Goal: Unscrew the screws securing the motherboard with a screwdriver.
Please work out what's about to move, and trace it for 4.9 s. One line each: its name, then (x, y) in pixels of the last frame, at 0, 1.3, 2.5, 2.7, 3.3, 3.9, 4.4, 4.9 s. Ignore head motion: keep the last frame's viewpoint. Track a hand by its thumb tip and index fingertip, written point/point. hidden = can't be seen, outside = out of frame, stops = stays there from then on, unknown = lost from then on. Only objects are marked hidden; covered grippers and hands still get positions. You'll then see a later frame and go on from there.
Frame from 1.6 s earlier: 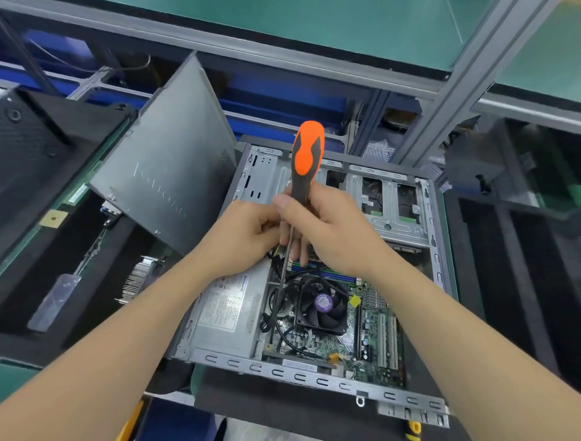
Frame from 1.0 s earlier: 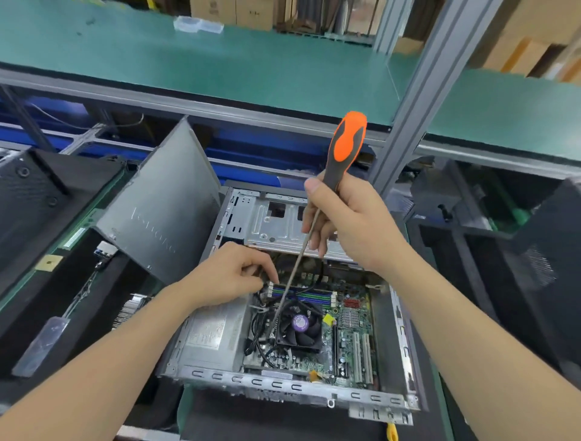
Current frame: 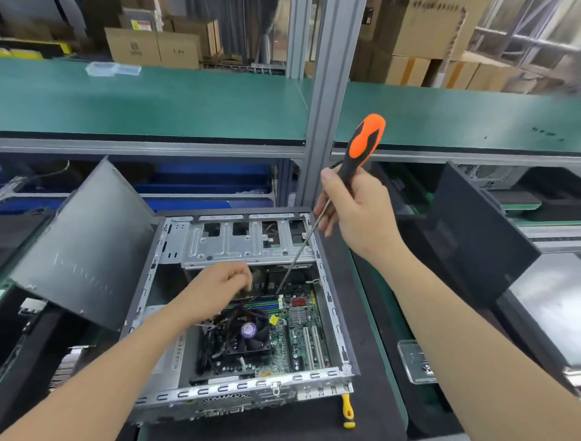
orange and black screwdriver: (342, 180) (311, 233) (303, 234) (299, 237) (300, 241) (299, 247) (299, 250) (299, 241)
left hand: (243, 278)/(243, 291) (295, 272)/(296, 273) (293, 271)/(299, 268) (296, 273)/(303, 277) (298, 276)/(303, 276) (297, 275)/(306, 273) (298, 267)/(304, 279) (291, 260)/(301, 270)
right hand: (326, 171)/(326, 195) (298, 227)/(302, 239) (288, 235)/(290, 244) (280, 243)/(282, 250) (288, 203)/(306, 208) (300, 240)/(298, 244) (273, 205)/(307, 213) (290, 219)/(308, 216)

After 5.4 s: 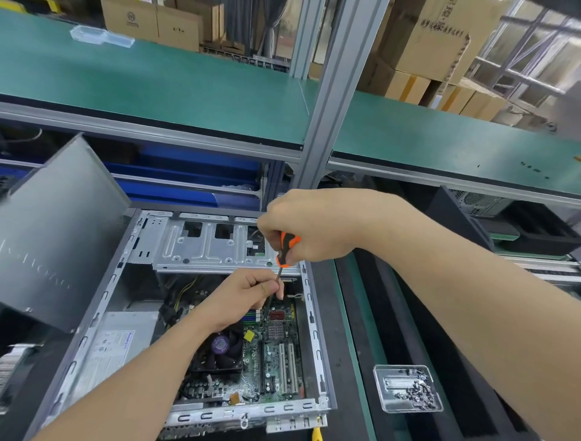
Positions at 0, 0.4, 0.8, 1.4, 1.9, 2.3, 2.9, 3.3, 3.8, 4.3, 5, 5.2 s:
orange and black screwdriver: (284, 255) (287, 261) (294, 247) (288, 255) (282, 261) (260, 259) (281, 247) (275, 238) (285, 235) (275, 257) (295, 244) (282, 243)
left hand: (277, 279)/(281, 294) (275, 281)/(286, 292) (299, 252)/(310, 253) (293, 262)/(280, 277) (283, 255)/(291, 275) (283, 253)/(261, 275) (288, 257)/(300, 265) (294, 259)/(270, 270) (300, 257)/(298, 261) (292, 266)/(288, 274) (283, 282)/(297, 287) (287, 253)/(293, 262)
right hand: (284, 263)/(285, 248) (260, 222)/(293, 230) (282, 230)/(305, 242) (277, 219)/(290, 222) (280, 217)/(274, 223) (254, 236)/(277, 244) (270, 233)/(292, 230) (267, 253)/(276, 241) (267, 222)/(274, 218) (263, 186)/(289, 230) (287, 191)/(282, 244) (287, 195)/(280, 233)

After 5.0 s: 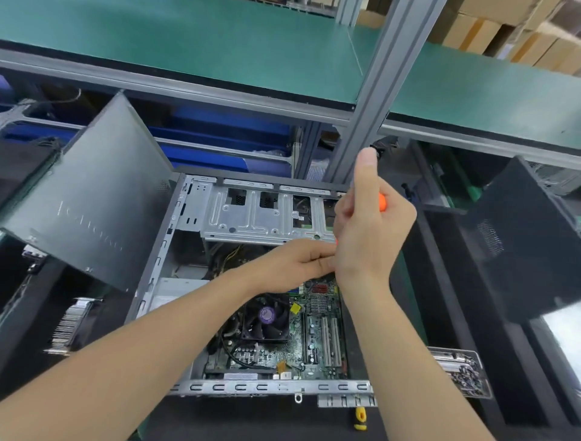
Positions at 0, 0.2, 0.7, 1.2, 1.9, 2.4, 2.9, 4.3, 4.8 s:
orange and black screwdriver: (361, 221) (349, 220) (358, 220) (349, 237) (346, 232) (352, 233) (354, 237) (351, 232) (337, 222)
left hand: (338, 260)/(357, 267) (351, 230)/(360, 241) (344, 240)/(344, 260) (345, 243)/(343, 261) (344, 237)/(342, 257) (352, 241)/(360, 252) (351, 239)/(342, 250) (355, 239)/(367, 241) (342, 229)/(359, 238)
right hand: (364, 159)/(352, 221) (359, 164)/(349, 208) (341, 194)/(360, 220) (338, 205)/(370, 223) (339, 213)/(377, 210) (345, 238)/(360, 233) (360, 231)/(358, 236) (321, 194)/(345, 199) (325, 205)/(350, 211)

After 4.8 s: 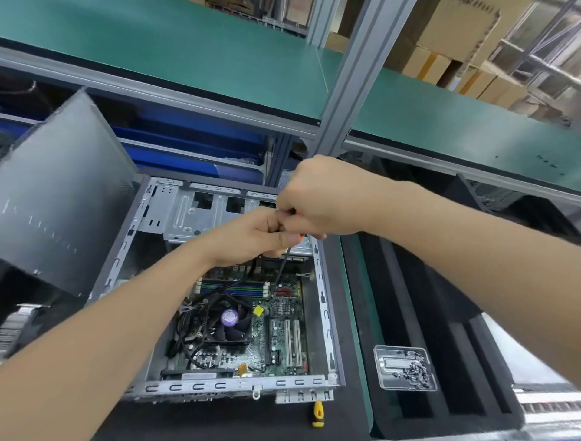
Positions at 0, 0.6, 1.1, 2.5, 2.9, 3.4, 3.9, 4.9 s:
orange and black screwdriver: (296, 227) (306, 228) (312, 235) (300, 223) (295, 226) (296, 222) stops
left hand: (301, 234)/(316, 242) (312, 240)/(324, 233) (311, 242)/(314, 246) (302, 239)/(307, 242) (300, 236)/(311, 226) (295, 233)/(302, 242) (304, 235)/(314, 236) (297, 224)/(312, 231)
right hand: (284, 211)/(307, 217) (297, 207)/(323, 214) (325, 226)/(309, 240) (291, 234)/(296, 221) (304, 206)/(271, 178) (298, 225)/(289, 221) (293, 196)/(284, 181) (257, 178)/(313, 189)

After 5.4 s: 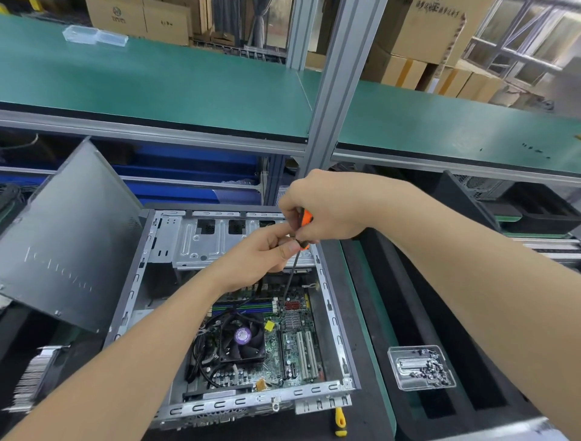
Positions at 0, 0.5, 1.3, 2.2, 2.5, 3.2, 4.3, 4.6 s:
orange and black screwdriver: (304, 234) (300, 243) (302, 237) (320, 230) (332, 221) (326, 229) (340, 212) (343, 203)
left hand: (296, 241)/(311, 240) (303, 248)/(310, 254) (303, 248)/(312, 249) (277, 277)/(282, 277) (267, 297)/(278, 296) (266, 303)/(276, 302) (283, 310)/(284, 300) (293, 310)/(288, 299)
right hand: (297, 234)/(297, 231) (266, 230)/(293, 222) (314, 230)/(301, 250) (308, 238)/(313, 241) (321, 226)/(322, 237) (316, 234)/(319, 239) (328, 217)/(329, 224) (328, 209)/(328, 219)

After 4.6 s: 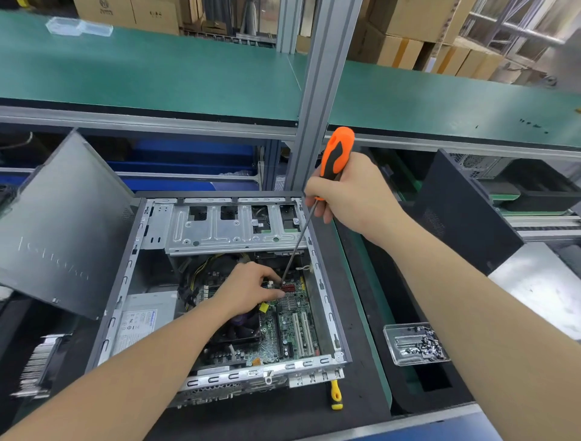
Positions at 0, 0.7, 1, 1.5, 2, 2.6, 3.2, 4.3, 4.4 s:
orange and black screwdriver: (327, 180) (318, 207) (322, 207) (319, 209) (315, 209) (315, 209) (314, 212) (321, 200) (323, 201)
left hand: (287, 291)/(282, 282) (261, 266)/(262, 272) (298, 255)/(306, 253) (307, 251)/(309, 252) (307, 250)/(310, 250) (305, 251)/(308, 251) (304, 252)/(310, 248) (322, 218)/(336, 214) (328, 220)/(342, 216)
right hand: (313, 186)/(313, 197) (307, 209)/(323, 212) (312, 207)/(328, 210) (309, 210)/(322, 213) (306, 209)/(320, 211) (306, 210)/(321, 212) (299, 215)/(317, 217) (313, 205)/(328, 201) (319, 211)/(327, 200)

